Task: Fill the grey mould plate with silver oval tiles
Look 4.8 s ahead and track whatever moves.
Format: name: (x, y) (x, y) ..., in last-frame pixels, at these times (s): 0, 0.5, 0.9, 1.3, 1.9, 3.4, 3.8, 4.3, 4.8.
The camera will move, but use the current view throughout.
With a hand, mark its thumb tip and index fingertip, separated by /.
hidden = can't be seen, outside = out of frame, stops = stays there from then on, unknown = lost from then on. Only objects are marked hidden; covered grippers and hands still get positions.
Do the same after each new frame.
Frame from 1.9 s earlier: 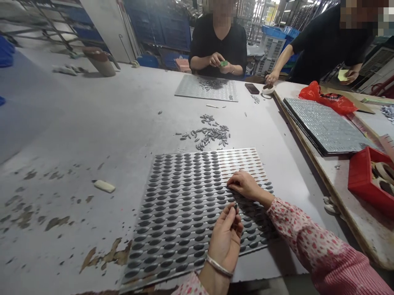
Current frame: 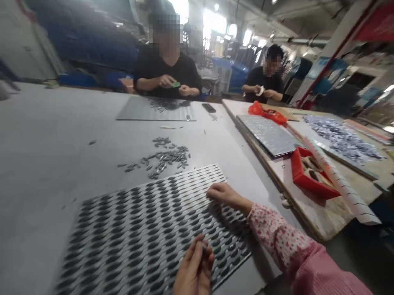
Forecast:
handful of silver oval tiles: hidden hidden hidden hidden hidden hidden (143, 162) (152, 172) (166, 188)
silver oval tile: (206, 242) (205, 240) (201, 239) (212, 210) (215, 204) hidden hidden hidden hidden
right hand: (206, 197)/(206, 201) (208, 206)/(207, 207) (207, 206)/(212, 206) (216, 209)/(215, 212) (214, 204)/(216, 203) (215, 211)/(211, 210) (203, 199)/(199, 197) (212, 199)/(210, 200) (218, 186)/(217, 189)

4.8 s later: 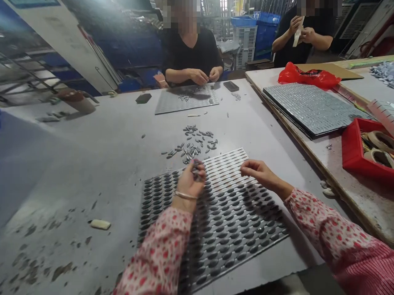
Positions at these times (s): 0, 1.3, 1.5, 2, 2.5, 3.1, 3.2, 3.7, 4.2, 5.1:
handful of silver oval tiles: (196, 170) (244, 225) (245, 223) (245, 220) (247, 219) (233, 233) (236, 236) (242, 238) (241, 232) (242, 223)
left hand: (193, 159)/(194, 159) (243, 208)/(245, 205) (245, 209)/(246, 206) (244, 203)/(244, 205) (245, 203)/(247, 200) (231, 220)/(234, 219) (233, 221)/(237, 221) (241, 220)/(244, 216) (241, 217)/(245, 213) (242, 207)/(246, 212)
right hand: (243, 169)/(242, 172) (259, 181)/(256, 181) (255, 178)/(252, 178) (251, 184)/(251, 184) (260, 175)/(261, 178) (246, 201)/(246, 197) (245, 198)/(248, 197) (244, 196)/(246, 198) (260, 173)/(256, 172) (245, 207)/(245, 206)

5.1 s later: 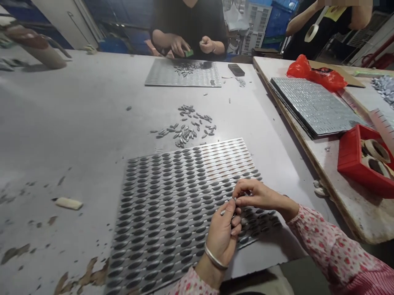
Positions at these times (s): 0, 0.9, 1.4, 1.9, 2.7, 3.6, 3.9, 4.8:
handful of silver oval tiles: (233, 215) (219, 225) (222, 216) (222, 219) (223, 212) (229, 210) (229, 213) (234, 211)
silver oval tile: (234, 199) (219, 177) hidden hidden hidden hidden hidden hidden
silver oval tile: hidden hidden (218, 194) (228, 176) hidden hidden hidden hidden
silver oval tile: hidden hidden hidden hidden hidden (235, 176) (243, 169) (243, 169)
left hand: (235, 199)/(237, 203) (220, 205)/(221, 206) (217, 197)/(222, 195) (222, 202)/(223, 198) (223, 199)/(224, 195) (229, 195)/(230, 191) (230, 200)/(231, 197) (233, 195)/(234, 194)
right hand: (238, 199)/(237, 198) (221, 176)/(225, 176) (224, 192)/(222, 190) (229, 175)/(229, 176) (237, 168)/(233, 168) (239, 177)/(235, 176) (245, 167)/(243, 167) (243, 169)/(245, 169)

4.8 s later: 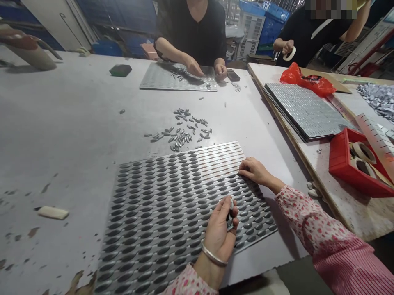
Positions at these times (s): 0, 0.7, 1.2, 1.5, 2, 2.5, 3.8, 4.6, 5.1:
handful of silver oval tiles: (230, 216) (230, 218) (229, 218) (227, 215) (214, 216) (215, 224) (209, 207) stops
silver oval tile: hidden hidden hidden hidden (212, 200) (219, 173) hidden hidden hidden
silver oval tile: hidden hidden hidden hidden hidden hidden hidden (212, 183) (210, 170)
left hand: (229, 199)/(230, 199) (232, 203)/(233, 200) (228, 200)/(230, 203) (224, 195)/(227, 200) (208, 195)/(215, 200) (215, 207)/(216, 204) (208, 194)/(210, 193) (209, 195)/(207, 196) (209, 195)/(210, 192)
right hand: (239, 173)/(241, 173) (250, 166)/(252, 170) (251, 168)/(254, 172) (240, 186)/(240, 183) (212, 205)/(214, 202) (221, 166)/(222, 168) (214, 184)/(215, 185) (213, 181)/(214, 181) (213, 170)/(212, 170)

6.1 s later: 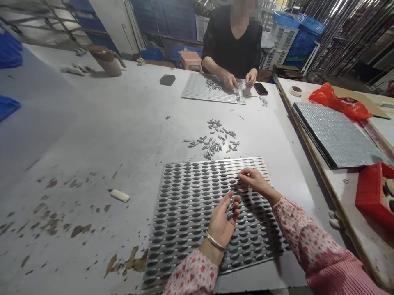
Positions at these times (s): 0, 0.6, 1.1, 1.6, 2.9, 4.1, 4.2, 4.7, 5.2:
handful of silver oval tiles: (230, 210) (230, 208) (227, 201) (226, 202) (227, 200) (227, 195) (228, 193) (227, 196) (226, 192)
left hand: (230, 199)/(233, 193) (232, 196)/(231, 193) (227, 192)/(228, 188) (225, 190)/(228, 188) (228, 188)/(229, 188) (226, 185)/(227, 184) stops
right hand: (237, 179)/(237, 182) (232, 179)/(236, 182) (232, 173)/(233, 176) (233, 173)/(237, 175) (231, 182)/(229, 181) (233, 169)/(231, 170) (234, 163)/(232, 164) (231, 164)/(231, 165) (232, 161)/(232, 163)

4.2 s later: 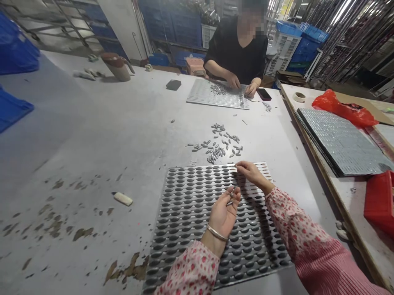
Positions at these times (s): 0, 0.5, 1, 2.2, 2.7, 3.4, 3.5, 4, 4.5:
left hand: (230, 193)/(231, 189) (230, 193)/(230, 190) (229, 191)/(230, 187) (228, 194)/(228, 190) (228, 194)/(227, 194) (224, 198)/(223, 198) (226, 200)/(225, 199) (230, 205)/(228, 203) (238, 199)/(234, 201)
right hand: (237, 168)/(235, 169) (234, 169)/(234, 169) (235, 166)/(235, 168) (236, 164)/(234, 164) (235, 162)/(235, 164) (243, 161)/(240, 162) (248, 168)/(246, 169) (245, 192)/(244, 192) (242, 199)/(240, 197)

